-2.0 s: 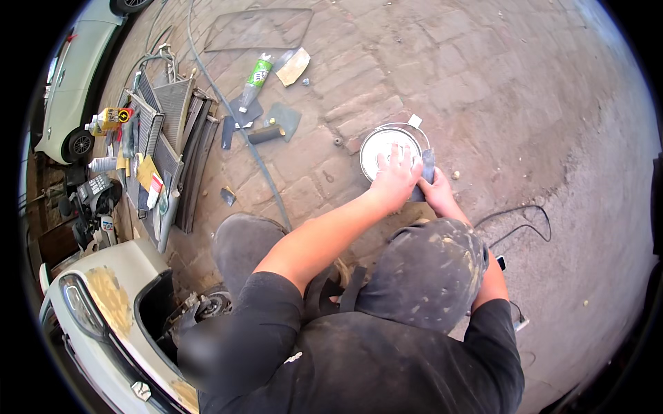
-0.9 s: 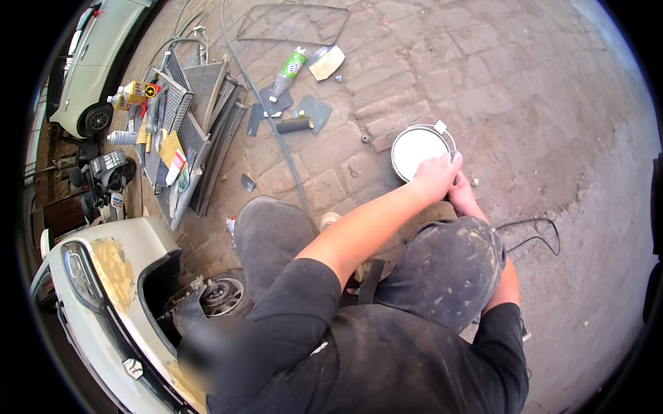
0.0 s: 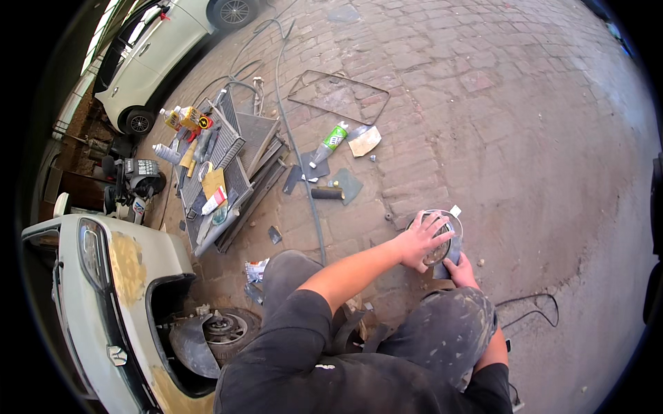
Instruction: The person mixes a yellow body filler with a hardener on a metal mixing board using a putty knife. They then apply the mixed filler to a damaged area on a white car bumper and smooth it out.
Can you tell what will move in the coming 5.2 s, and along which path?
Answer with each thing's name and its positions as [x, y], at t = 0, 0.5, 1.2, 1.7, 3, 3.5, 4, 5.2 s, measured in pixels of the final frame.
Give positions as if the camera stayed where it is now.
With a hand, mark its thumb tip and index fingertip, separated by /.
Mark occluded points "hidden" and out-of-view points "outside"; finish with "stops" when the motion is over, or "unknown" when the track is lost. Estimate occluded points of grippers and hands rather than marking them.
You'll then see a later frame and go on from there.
round metal can lid: [433, 237] [444, 232] [341, 240] stops
large metal mixing board: [446, 264] [444, 270] [475, 218] [461, 217] [343, 235] [339, 239] [354, 226] [344, 202]
small flat metal putty knife: hidden hidden [460, 221] [426, 227] [321, 226] [302, 209] [345, 234] [378, 201]
left hand: [423, 269]/[452, 232] [450, 262]/[462, 214] [410, 179]/[412, 178] [429, 221]/[447, 214] [330, 234]/[333, 218] [321, 218]/[323, 202] [341, 244]/[335, 223] [361, 219]/[367, 236]
right hand: [445, 259]/[448, 251] [447, 258]/[450, 250] [467, 218]/[465, 210] [450, 252]/[439, 201] [328, 257]/[327, 206] [341, 260]/[333, 216] [344, 234]/[335, 202] [376, 212]/[366, 207]

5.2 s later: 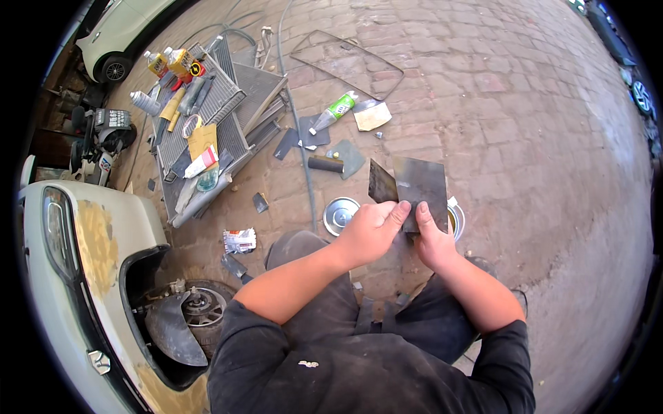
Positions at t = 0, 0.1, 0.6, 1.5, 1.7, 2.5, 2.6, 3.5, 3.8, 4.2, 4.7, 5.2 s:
large metal mixing board: [383, 186] [390, 186] [379, 172] [383, 167] [387, 171] [402, 187] [408, 191] [428, 229] [426, 231] [419, 197] [423, 208] [427, 210]
small flat metal putty knife: [423, 191] [435, 187] [445, 231] [435, 227] [438, 225] [479, 221] [489, 227] [455, 258] [460, 230] [507, 210] [456, 207] [501, 200]
left hand: [406, 208]/[400, 224] [403, 204]/[395, 229] [374, 168]/[381, 156] [381, 162]/[388, 153] [384, 164]/[391, 157] [395, 184]/[402, 180] [400, 185]/[406, 184] [414, 226]/[440, 211] [415, 227]/[439, 212] [391, 191]/[411, 185] [421, 236]/[430, 205] [416, 219]/[427, 205]
right hand: [423, 203]/[406, 195] [440, 193]/[419, 182] [456, 240]/[446, 229] [444, 235]/[431, 232] [448, 234]/[434, 227] [492, 239]/[481, 215] [498, 246]/[489, 221] [454, 263]/[458, 243] [441, 256]/[456, 218] [524, 221]/[515, 200] [455, 227]/[449, 213] [492, 221]/[495, 195]

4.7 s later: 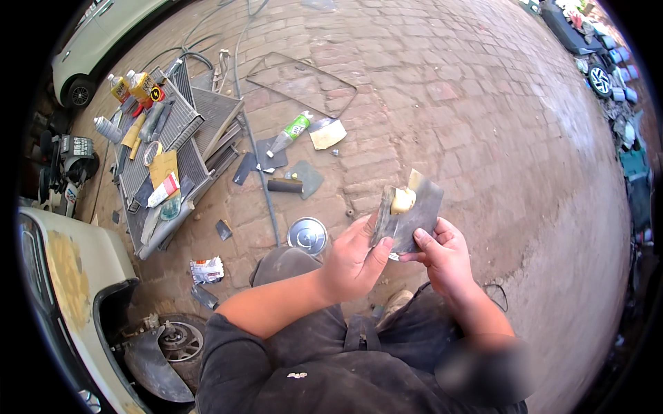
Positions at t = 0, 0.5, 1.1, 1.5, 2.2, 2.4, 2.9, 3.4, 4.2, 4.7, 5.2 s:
large metal mixing board: [384, 215] [389, 216] [406, 244] [411, 245] [427, 260] [426, 251] [425, 241] [426, 245] [447, 257] [400, 198] [409, 194]
small flat metal putty knife: [417, 211] [462, 198] [447, 296] [452, 291] [451, 266] [453, 258] [456, 236] [450, 218] [441, 201] [435, 190] [438, 187]
left hand: [386, 243]/[391, 212] [379, 227]/[388, 212] [389, 238]/[411, 222] [390, 240]/[412, 223] [407, 253]/[426, 236] [401, 244]/[419, 229] [408, 228]/[420, 223] [403, 240]/[419, 231] [419, 252]/[436, 241] [375, 198]/[390, 193] [342, 182]/[348, 173]
right hand: [419, 230]/[411, 218] [456, 218]/[455, 194] [431, 257]/[411, 222] [427, 245]/[407, 229] [402, 262]/[386, 242] [402, 260]/[400, 230] [409, 257]/[412, 235] [411, 246]/[407, 228] [442, 232]/[413, 235] [444, 210]/[433, 198] [442, 207]/[431, 197]

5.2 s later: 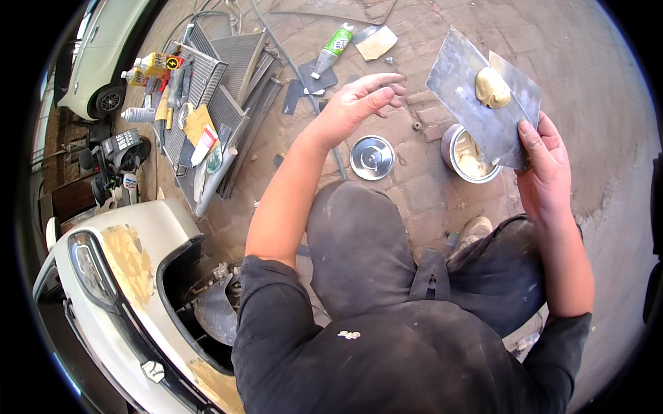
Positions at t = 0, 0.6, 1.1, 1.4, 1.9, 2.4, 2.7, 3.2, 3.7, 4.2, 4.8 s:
round metal can lid: [372, 157] [373, 155] [476, 147] [470, 152] [482, 143] [476, 149] stops
large metal mixing board: [480, 99] [549, 103] [472, 110] [445, 141] [473, 129] [514, 87] [506, 125] [476, 156] stops
small flat metal putty knife: [518, 91] [577, 106] [533, 93] [507, 107] [530, 109] [528, 114] [527, 115] [490, 150] [497, 153] stops
red and white hardener tube: [204, 145] [204, 145] [204, 145] [204, 145] [204, 145] [204, 145] [209, 133] [203, 131] [233, 100] [474, 183] [481, 188]
left hand: [390, 90]/[400, 80] [379, 172]/[373, 138] [469, 133]/[478, 119] [465, 143]/[465, 118] [496, 173]/[505, 135] [226, 110]/[209, 110] [206, 125]/[201, 137] [198, 127]/[202, 139] [226, 93]/[221, 95] [463, 178]/[458, 171] [470, 164]/[471, 167]
right hand: [527, 122]/[510, 106] [575, 132]/[565, 116] [536, 167]/[534, 154] [521, 193]/[515, 162] [526, 174]/[521, 144] [549, 115]/[534, 95] [529, 132]/[522, 123] [491, 165]/[491, 160] [505, 184]/[508, 186] [474, 169]/[466, 175] [475, 168]/[469, 171]

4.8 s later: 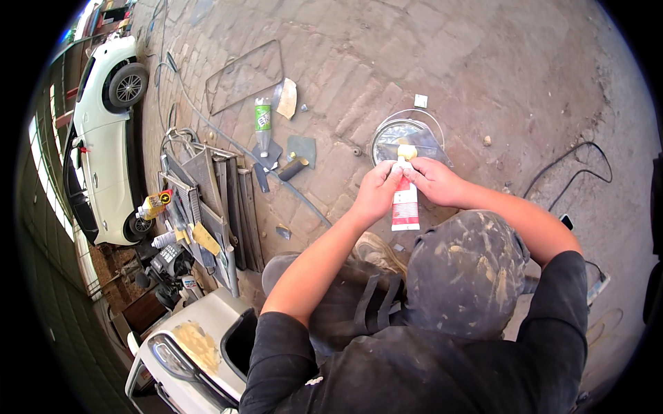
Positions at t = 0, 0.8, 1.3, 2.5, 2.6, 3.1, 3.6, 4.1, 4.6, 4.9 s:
large metal mixing board: [411, 153] [411, 153] [411, 153] [413, 157] [415, 158] [428, 117] [249, 190] [231, 211] [244, 192] [235, 201]
small flat metal putty knife: [425, 142] [425, 142] [425, 142] [426, 142] [427, 144] [368, 153] [214, 190] [257, 188] [219, 250] [229, 248]
red and white hardener tube: [405, 199] [406, 189] [405, 190] [351, 169] [326, 173] [206, 236] stops
left hand: [399, 171]/[405, 171] [399, 164]/[400, 172] [401, 163]/[400, 171] [341, 152]/[348, 151] [314, 157]/[321, 155] [213, 240]/[218, 238] [219, 216]/[249, 226] [211, 238]/[216, 216] [232, 231]/[241, 206] [232, 238]/[246, 238]
right hand: [406, 172]/[406, 175] [406, 169]/[413, 174] [407, 170]/[416, 178] [434, 156]/[448, 154] [435, 160]/[448, 160] [446, 131]/[435, 107] [246, 220]/[237, 176] [271, 179]/[263, 146] [276, 252]/[230, 245] [282, 253]/[240, 242]

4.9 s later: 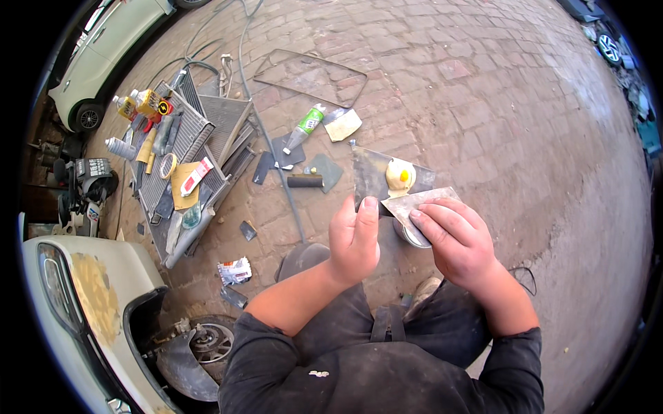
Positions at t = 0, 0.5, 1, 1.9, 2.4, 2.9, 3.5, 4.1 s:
large metal mixing board: [392, 178] [386, 183] [386, 185] [383, 192] [377, 199] [403, 271] [393, 219] [424, 221]
small flat metal putty knife: [418, 210] [411, 213] [409, 212] [412, 201] [413, 225] [433, 300] [450, 212] [457, 203]
left hand: [371, 204]/[379, 212] [366, 208]/[369, 222] [365, 211]/[369, 222] [367, 216]/[365, 224] [351, 220]/[361, 206] [380, 251]/[409, 238] [370, 250]/[373, 215] [418, 248]/[419, 231]
right hand: [435, 238]/[421, 212] [430, 238]/[419, 211] [428, 236]/[419, 210] [436, 221]/[431, 196] [429, 256]/[420, 235] [430, 310]/[423, 319] [467, 218]/[458, 192] [475, 208]/[468, 183]

